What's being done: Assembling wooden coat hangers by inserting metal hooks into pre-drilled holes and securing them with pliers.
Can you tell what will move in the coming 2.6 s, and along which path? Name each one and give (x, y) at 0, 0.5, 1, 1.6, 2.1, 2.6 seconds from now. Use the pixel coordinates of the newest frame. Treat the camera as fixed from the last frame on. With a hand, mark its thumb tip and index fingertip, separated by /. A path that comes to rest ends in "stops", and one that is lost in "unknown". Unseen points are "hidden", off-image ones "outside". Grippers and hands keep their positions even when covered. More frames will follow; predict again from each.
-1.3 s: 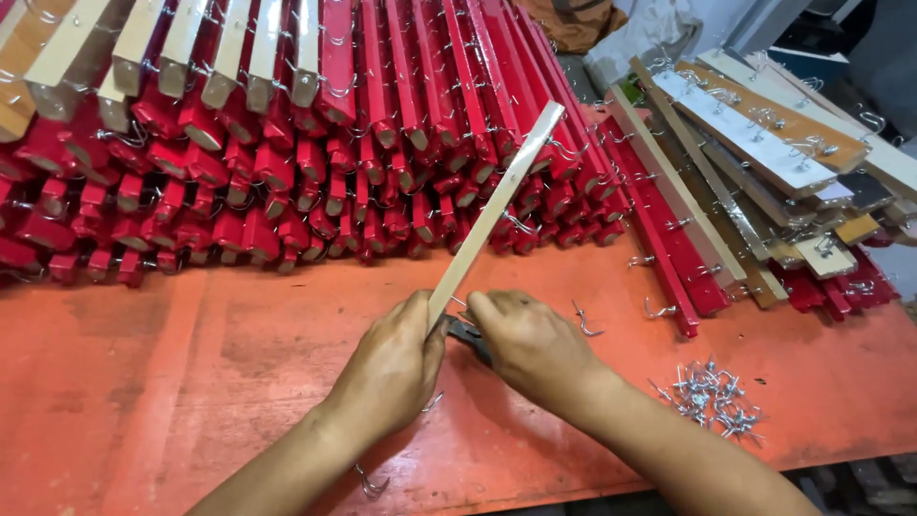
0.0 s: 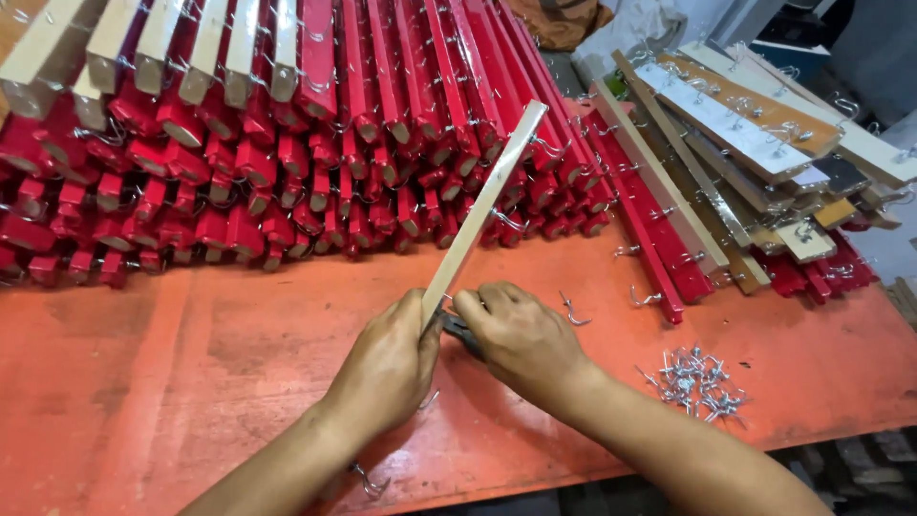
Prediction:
light wooden hanger bar with hooks: (444, 275) (443, 283) (435, 255) (434, 266) (427, 266) (420, 267)
left hand: (439, 320)/(427, 331) (439, 326)/(432, 332) (419, 315)/(419, 310) (419, 322)/(419, 318) (418, 316)/(413, 318) (414, 313)/(411, 314)
right hand: (461, 332)/(483, 321) (445, 344)/(483, 329) (466, 312)/(466, 295) (463, 316)/(462, 331) (462, 295)/(457, 325) (453, 293)/(450, 320)

